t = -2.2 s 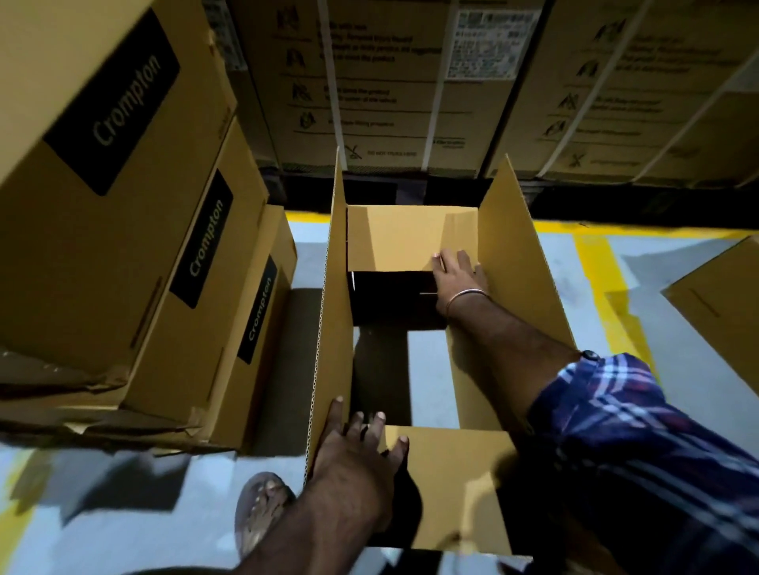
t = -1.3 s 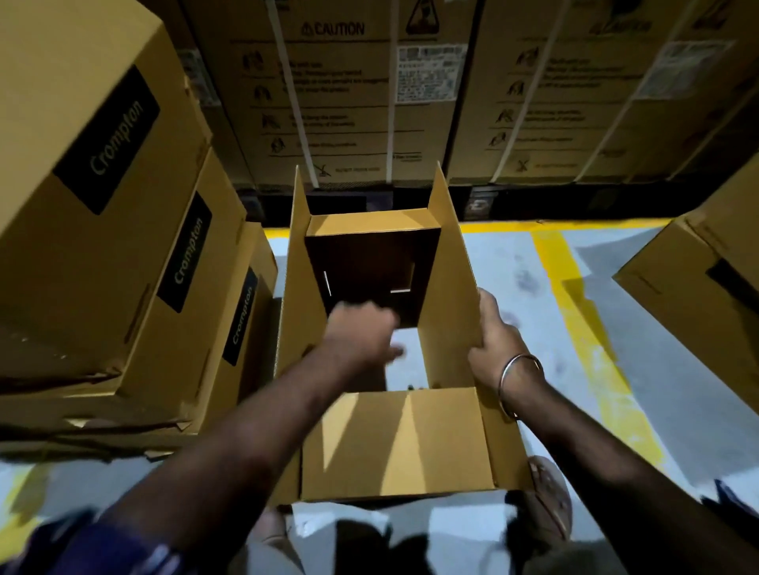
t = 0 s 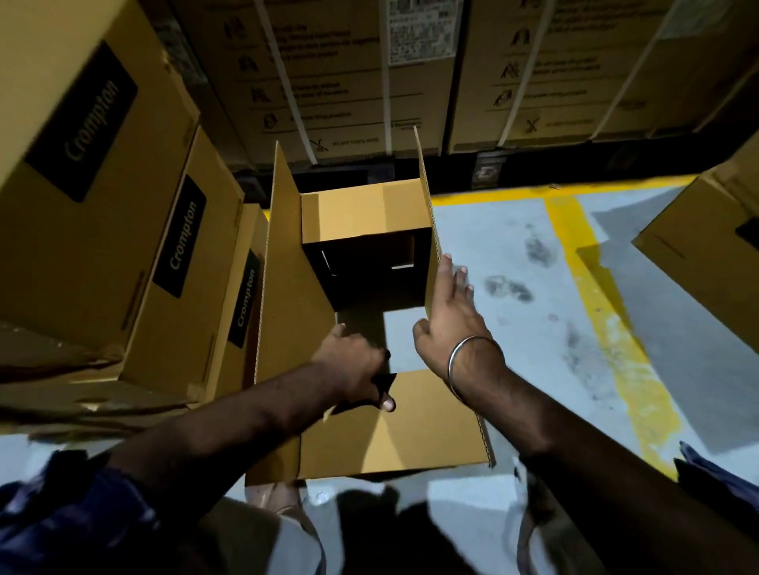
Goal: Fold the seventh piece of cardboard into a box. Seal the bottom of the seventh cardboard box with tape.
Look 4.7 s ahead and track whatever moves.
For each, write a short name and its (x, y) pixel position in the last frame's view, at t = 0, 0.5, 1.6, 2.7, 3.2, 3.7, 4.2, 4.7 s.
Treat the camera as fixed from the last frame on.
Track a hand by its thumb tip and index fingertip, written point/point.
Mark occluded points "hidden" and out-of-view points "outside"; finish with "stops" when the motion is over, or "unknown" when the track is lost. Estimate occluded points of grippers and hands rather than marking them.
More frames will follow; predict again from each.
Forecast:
brown cardboard box: (362, 320) (362, 322) (377, 321) (365, 340) stops
left hand: (392, 408)/(369, 368) (336, 374)/(346, 345) (377, 363)/(364, 324) (298, 364)/(299, 333) outside outside outside outside
right hand: (427, 323)/(449, 255) (399, 346)/(387, 314) (418, 333)/(441, 292) (406, 325)/(402, 310) outside outside outside outside

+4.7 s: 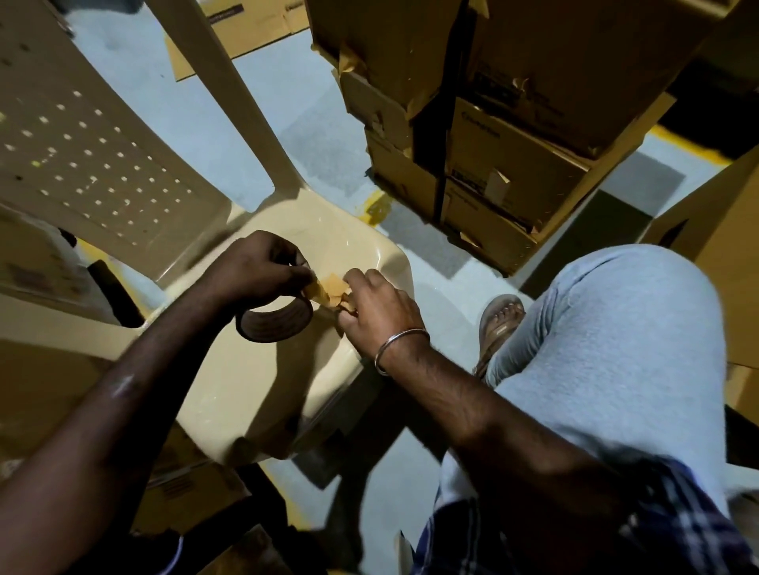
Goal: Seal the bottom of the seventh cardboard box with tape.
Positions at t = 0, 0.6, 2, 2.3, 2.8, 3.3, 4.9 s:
roll of brown packing tape: (274, 313) (563, 185) outside outside outside outside outside
cutter blade with tape-wrapped handle: (337, 290) (668, 146) outside outside outside outside outside
left hand: (307, 275)/(307, 286) (643, 101)/(610, 123) outside outside outside outside outside
right hand: (343, 310)/(349, 286) (658, 162)/(643, 163) outside outside outside outside outside

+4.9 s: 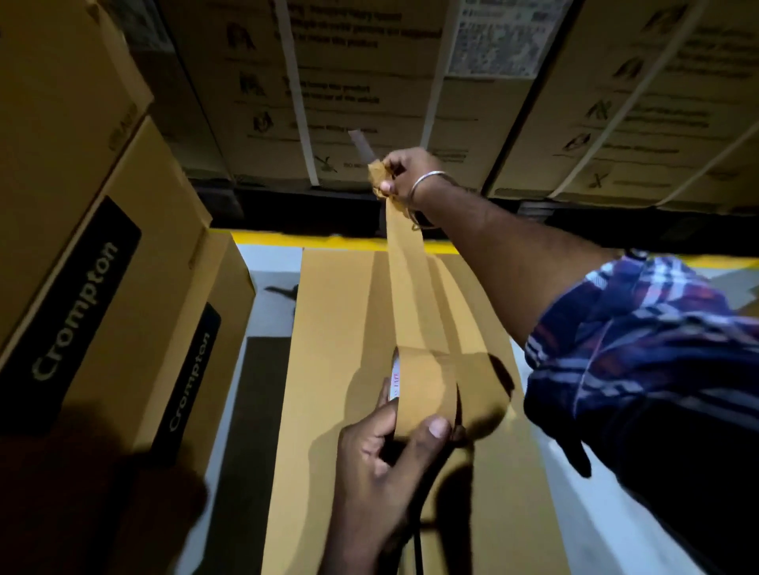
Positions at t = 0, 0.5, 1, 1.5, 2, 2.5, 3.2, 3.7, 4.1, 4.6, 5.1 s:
roll of brown packing tape: (423, 391) (421, 379) (419, 366) (420, 376) outside outside outside outside outside outside outside
cutter blade with tape-wrapped handle: (375, 166) (385, 189) (397, 214) (411, 243) (403, 251) (425, 431) (401, 413) outside outside outside outside

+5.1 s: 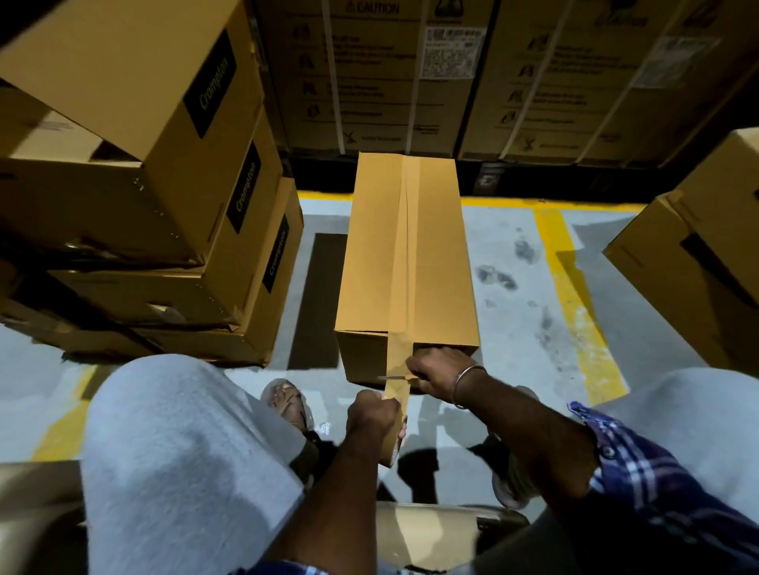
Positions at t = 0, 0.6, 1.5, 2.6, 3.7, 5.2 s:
roll of brown packing tape: (391, 433) (321, 358) (336, 280) (332, 283) (372, 303) (253, 330)
cutter blade with tape-wrapped handle: (403, 377) (448, 294) (438, 298) (437, 294) (404, 275) (472, 364)
left hand: (395, 407)/(395, 417) (349, 331)/(337, 338) (360, 288)/(338, 278) (348, 296)/(341, 278) (387, 314)/(389, 288) (290, 331)/(290, 326)
right hand: (416, 380)/(418, 375) (454, 317)/(463, 309) (400, 355)/(394, 350) (442, 301)/(458, 298) (401, 279)/(403, 286) (478, 363)/(475, 359)

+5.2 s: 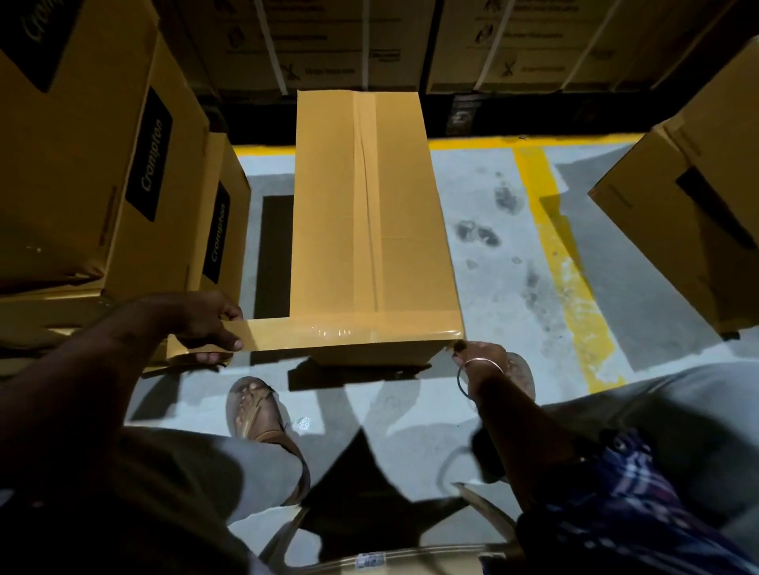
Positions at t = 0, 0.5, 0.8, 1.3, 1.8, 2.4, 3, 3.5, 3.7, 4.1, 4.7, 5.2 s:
roll of brown packing tape: (190, 349) (197, 351) (197, 352) (192, 317) (232, 259) (230, 257) (231, 259) (244, 261) (250, 261) (244, 259) (257, 271) (263, 272)
cutter blade with tape-wrapped handle: (459, 346) (316, 305) (258, 325) (252, 365) (369, 256) stops
left hand: (238, 342)/(239, 335) (236, 332)/(229, 341) (236, 330)/(229, 341) (225, 292)/(220, 301) (266, 257)/(244, 249) (257, 256)/(237, 242) (258, 260)/(237, 239) (289, 281)/(248, 255) (292, 282)/(252, 261) (283, 281)/(245, 259) (295, 284)/(253, 263) (297, 273)/(258, 257)
right hand: (466, 345)/(463, 340) (316, 339)/(311, 344) (247, 360)/(251, 360) (259, 398)/(256, 396) (379, 270)/(393, 259) (298, 349)/(296, 347) (370, 378)/(329, 363) (354, 343)/(345, 337) (323, 354)/(327, 350) (313, 371)/(315, 368) (447, 355)/(440, 369) (427, 279)/(433, 315)

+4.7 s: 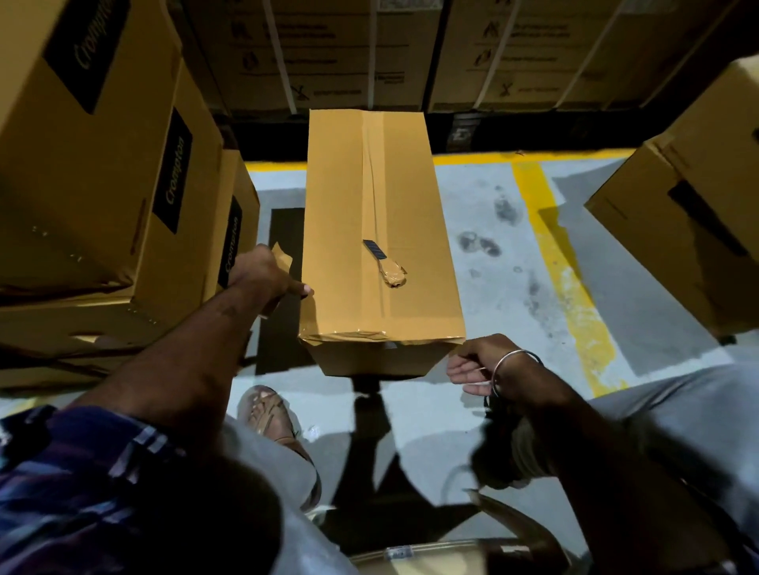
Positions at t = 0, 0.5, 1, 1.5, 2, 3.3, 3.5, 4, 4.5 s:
brown cardboard box: (377, 237) (375, 236) (373, 233) (382, 236) (382, 254) (423, 209) (427, 214) stops
roll of brown packing tape: (275, 279) (281, 281) (283, 279) (295, 267) (433, 333) (338, 194) (340, 199) (414, 260) (438, 284)
cutter blade with tape-wrapped handle: (385, 263) (385, 263) (383, 256) (460, 252) (479, 192) (499, 160) (499, 173) (492, 216) (470, 247)
left hand: (311, 291)/(270, 271) (314, 281)/(275, 266) (317, 276)/(279, 259) (319, 275)/(295, 262) (463, 330)/(436, 321) (358, 197)/(342, 187) (358, 202)/(344, 188) (436, 286)/(426, 245) (464, 311)/(462, 261)
right hand: (458, 358)/(451, 372) (439, 285)/(441, 321) (382, 267)/(401, 258) (461, 255)/(466, 267) (480, 201)/(489, 207) (487, 169)/(486, 178) (492, 179)/(493, 189) (494, 239)/(503, 234) (467, 252)/(471, 262)

